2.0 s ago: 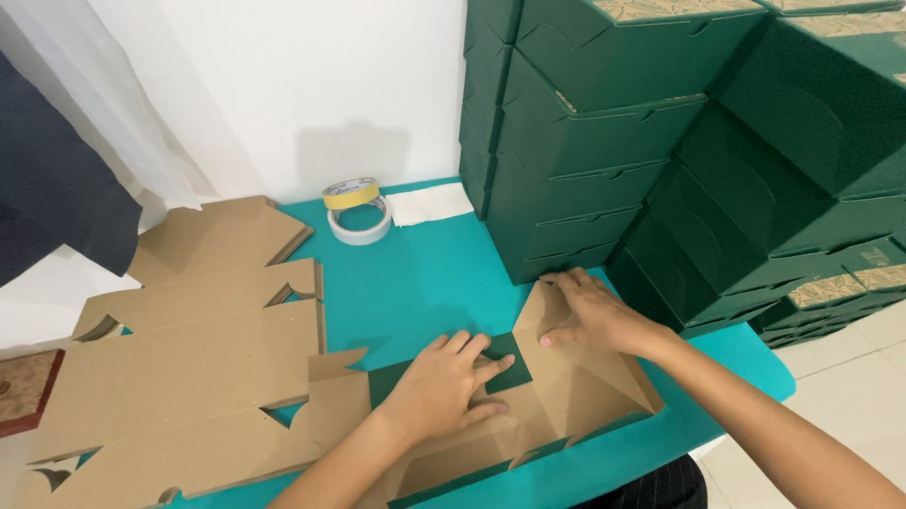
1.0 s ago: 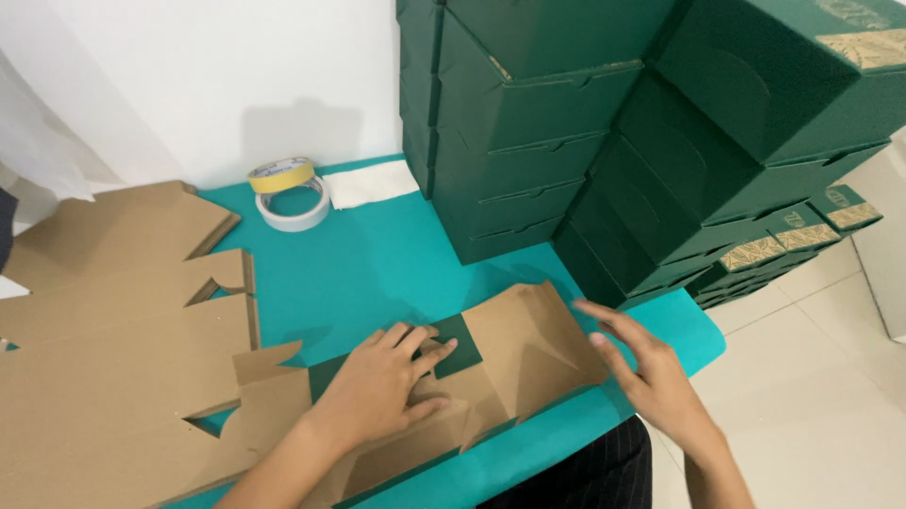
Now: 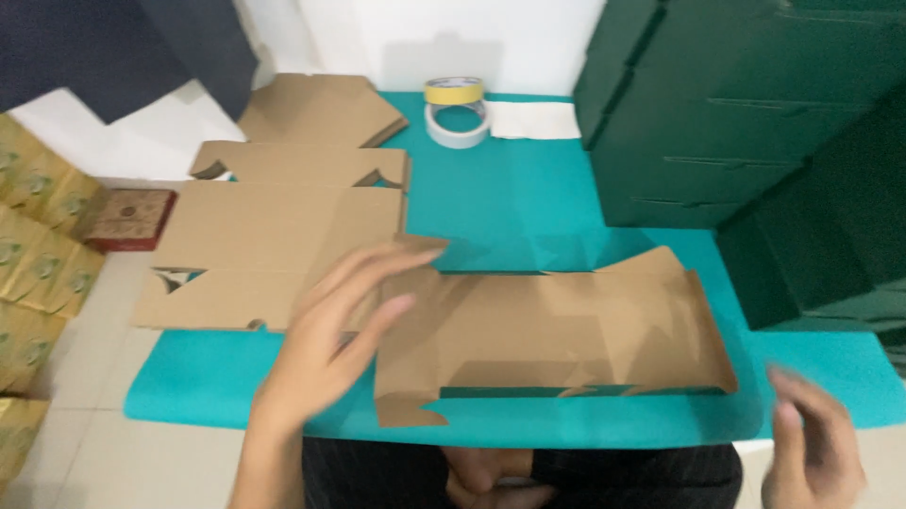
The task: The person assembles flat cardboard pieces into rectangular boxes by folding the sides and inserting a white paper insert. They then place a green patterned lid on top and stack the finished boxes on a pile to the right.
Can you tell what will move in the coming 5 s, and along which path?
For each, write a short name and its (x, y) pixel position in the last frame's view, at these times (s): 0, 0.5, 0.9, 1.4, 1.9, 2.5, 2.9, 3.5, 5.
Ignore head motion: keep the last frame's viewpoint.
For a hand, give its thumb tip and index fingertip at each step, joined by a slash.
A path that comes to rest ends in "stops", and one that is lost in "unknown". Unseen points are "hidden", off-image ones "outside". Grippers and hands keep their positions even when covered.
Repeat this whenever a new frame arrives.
green patterned cardboard box: (545, 332) (534, 331) (547, 328) (548, 325) (550, 329) (559, 331) (559, 328) (562, 329) (561, 320)
left hand: (404, 302)/(432, 267) (398, 423)/(402, 411) (440, 401)/(441, 389) (436, 395)/(425, 386) (444, 413)/(459, 390) (443, 397)/(469, 389) (460, 405)/(485, 390) (484, 393)/(483, 368) (480, 405)/(485, 404)
right hand: (786, 402)/(769, 381) (552, 408)/(562, 373) (536, 408)/(536, 396) (532, 390)/(533, 390) (533, 391)/(532, 392) (531, 405)/(520, 410) (535, 393)/(527, 403) (615, 400)/(649, 359) (549, 423)/(523, 406)

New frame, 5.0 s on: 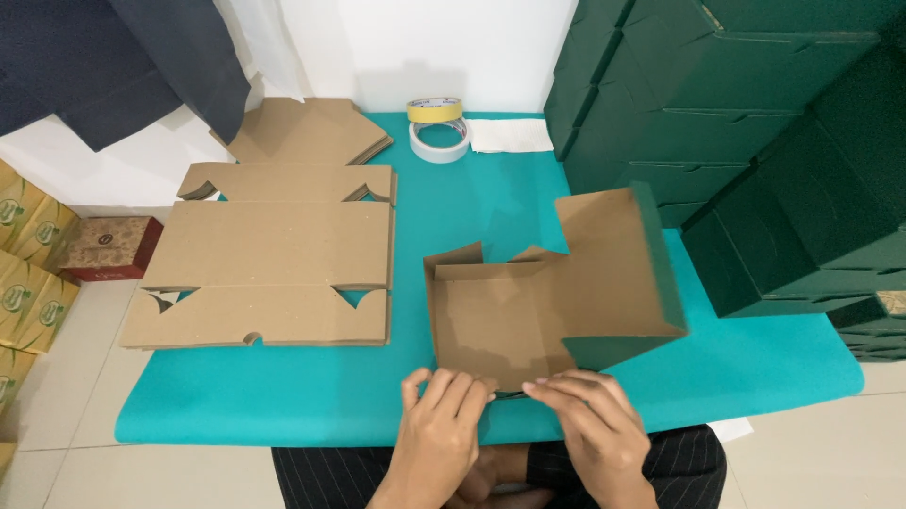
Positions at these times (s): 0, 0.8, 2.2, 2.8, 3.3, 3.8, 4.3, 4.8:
green patterned cardboard box: (555, 308) (546, 303) (481, 297) (485, 296) (505, 297) (512, 296) (508, 298) (515, 293)
left hand: (485, 392)/(488, 392) (466, 397)/(466, 362) (455, 365)/(458, 349) (463, 375)/(469, 325) (490, 374)/(476, 377) (512, 387)/(494, 388) (444, 412)/(473, 380) (460, 401)/(476, 386)
right hand: (552, 398)/(527, 386) (514, 399)/(513, 375) (515, 429)/(516, 405) (557, 411)/(551, 408) (587, 399)/(589, 394) (560, 399)/(543, 393) (545, 396)/(542, 383) (554, 391)/(540, 384)

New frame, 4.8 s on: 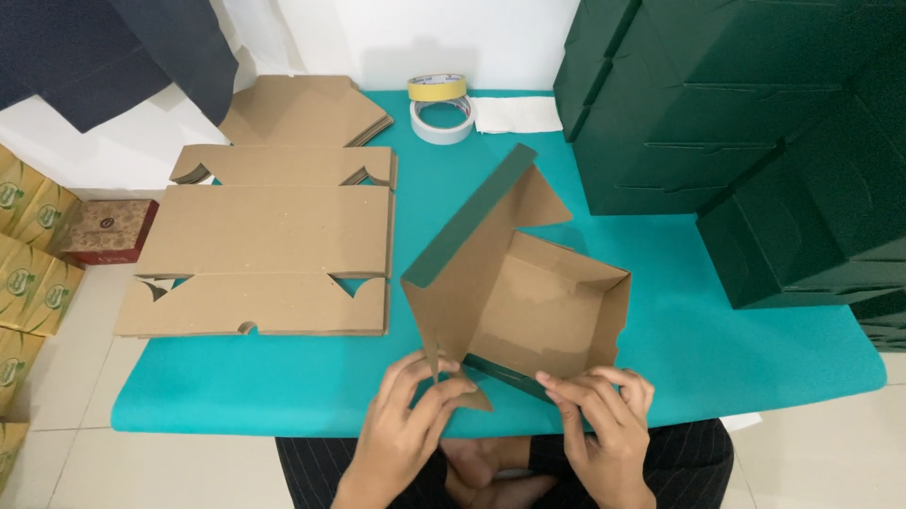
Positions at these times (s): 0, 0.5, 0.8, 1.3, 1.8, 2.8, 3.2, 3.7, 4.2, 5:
green patterned cardboard box: (515, 283) (526, 283) (526, 284) (534, 282) (547, 285) (473, 308) (477, 309) (482, 310) (486, 312) (458, 258)
white paper insert: (517, 115) (517, 115) (517, 115) (517, 115) (517, 115) (517, 115) (517, 115) (522, 105) (526, 87) (460, 305)
left hand: (455, 397)/(472, 381) (487, 377)/(496, 363) (477, 372)/(501, 345) (489, 365)/(514, 349) (514, 380)/(527, 351) (422, 352)/(409, 327) unknown
right hand: (555, 386)/(540, 378) (553, 390)/(559, 370) (549, 389)/(542, 366) (546, 386)/(543, 367) (540, 389)/(538, 371) (611, 286)/(582, 282) (482, 115)/(493, 88) (497, 104)/(499, 100) (535, 73)/(545, 86) (477, 358)/(450, 319)

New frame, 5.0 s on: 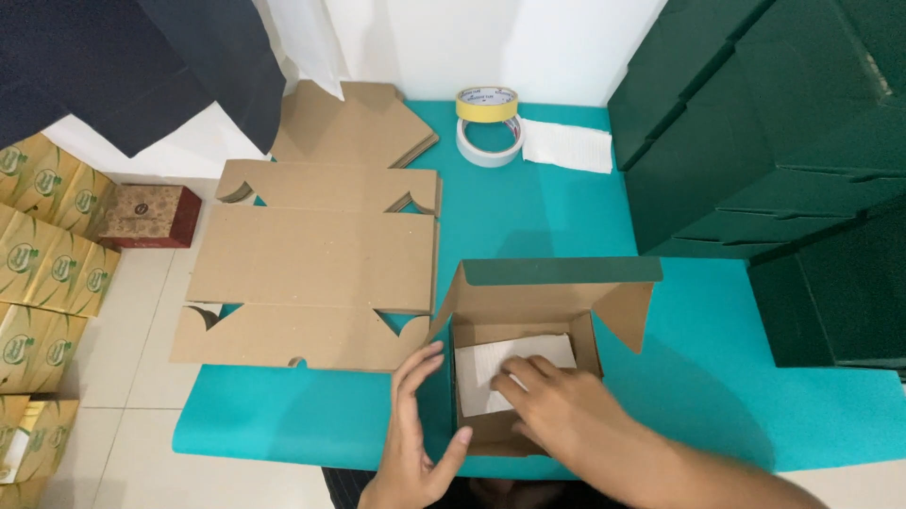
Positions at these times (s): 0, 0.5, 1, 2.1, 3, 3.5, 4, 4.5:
green patterned cardboard box: (527, 353) (553, 370) (564, 390) (562, 398) (551, 392) stops
white paper insert: (512, 372) (538, 385) hidden hidden hidden hidden hidden hidden
left hand: (462, 421)/(440, 359) (443, 332)/(443, 303) (439, 400)/(468, 354) (456, 444)/(475, 382) (473, 457)/(487, 417) (477, 457)/(492, 418) (486, 456)/(497, 420) (544, 413)/(533, 333)
right hand: (527, 426)/(503, 388) (644, 321)/(650, 265) (663, 425)/(631, 381) (633, 493)/(613, 401) (623, 475)/(593, 424) (618, 478)/(592, 431) (625, 467)/(587, 451) (521, 464)/(558, 349)

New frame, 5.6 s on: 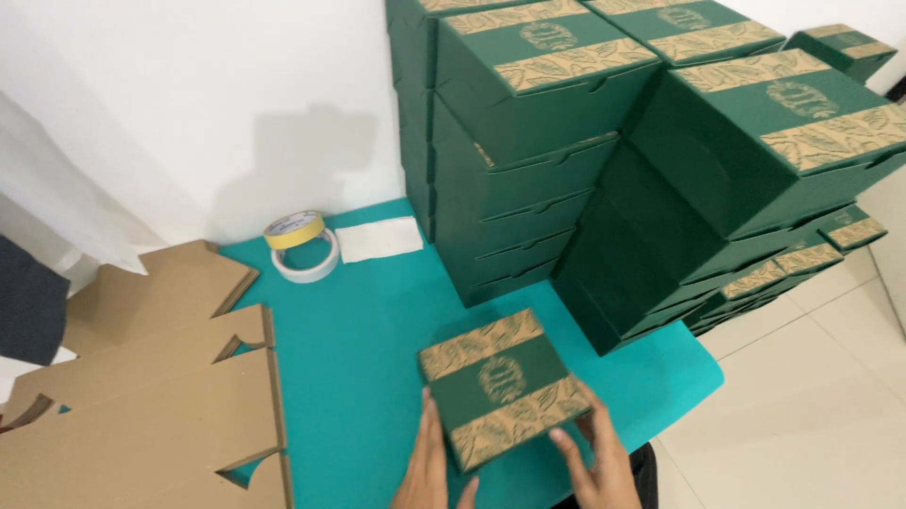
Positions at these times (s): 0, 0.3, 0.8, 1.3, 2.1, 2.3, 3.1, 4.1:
green patterned cardboard box: (503, 386) (532, 344) (539, 326) (539, 317) (517, 342) stops
flat die-cut cardboard box blank: (149, 403) (149, 403) (149, 403) (149, 403) (149, 403) (149, 403) (158, 403) (345, 427)
left hand: (486, 477)/(434, 403) (520, 440)/(477, 368) (518, 402)/(482, 343) (513, 398)/(480, 333) outside/(207, 488) outside/(205, 475) outside outside
right hand: (550, 424)/(571, 378) (576, 396)/(605, 351) (567, 399)/(588, 362) (561, 390)/(590, 348) (415, 484)/(394, 467) outside/(274, 496) (259, 469)/(233, 478) outside

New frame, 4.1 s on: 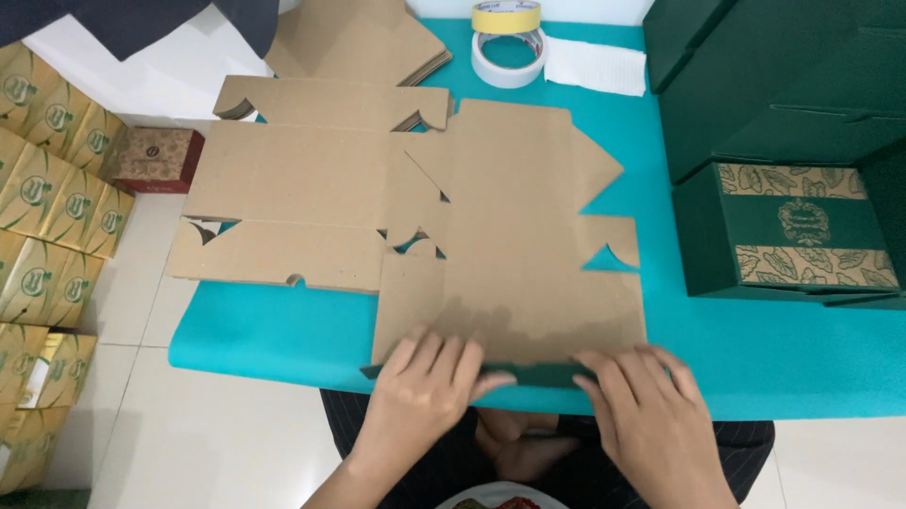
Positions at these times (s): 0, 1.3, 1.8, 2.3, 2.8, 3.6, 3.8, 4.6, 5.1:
flat die-cut cardboard box blank: (507, 247) (506, 245) (513, 236) (460, 298) (475, 315) (511, 279) (514, 276) (492, 283) (486, 284)
left hand: (516, 382)/(471, 349) (491, 392)/(493, 325) (498, 389)/(523, 362) (349, 416)/(365, 404) (339, 425)/(354, 425) (355, 369)/(329, 364) (357, 357)/(309, 347) (518, 409)/(484, 342) (525, 412)/(513, 351)
right hand: (580, 384)/(584, 360) (573, 406)/(605, 342) (615, 403)/(678, 323) (524, 429)/(495, 400) (504, 448)/(479, 412) (491, 372)/(477, 356) (478, 344)/(493, 285) (556, 423)/(545, 341) (534, 337)/(551, 284)

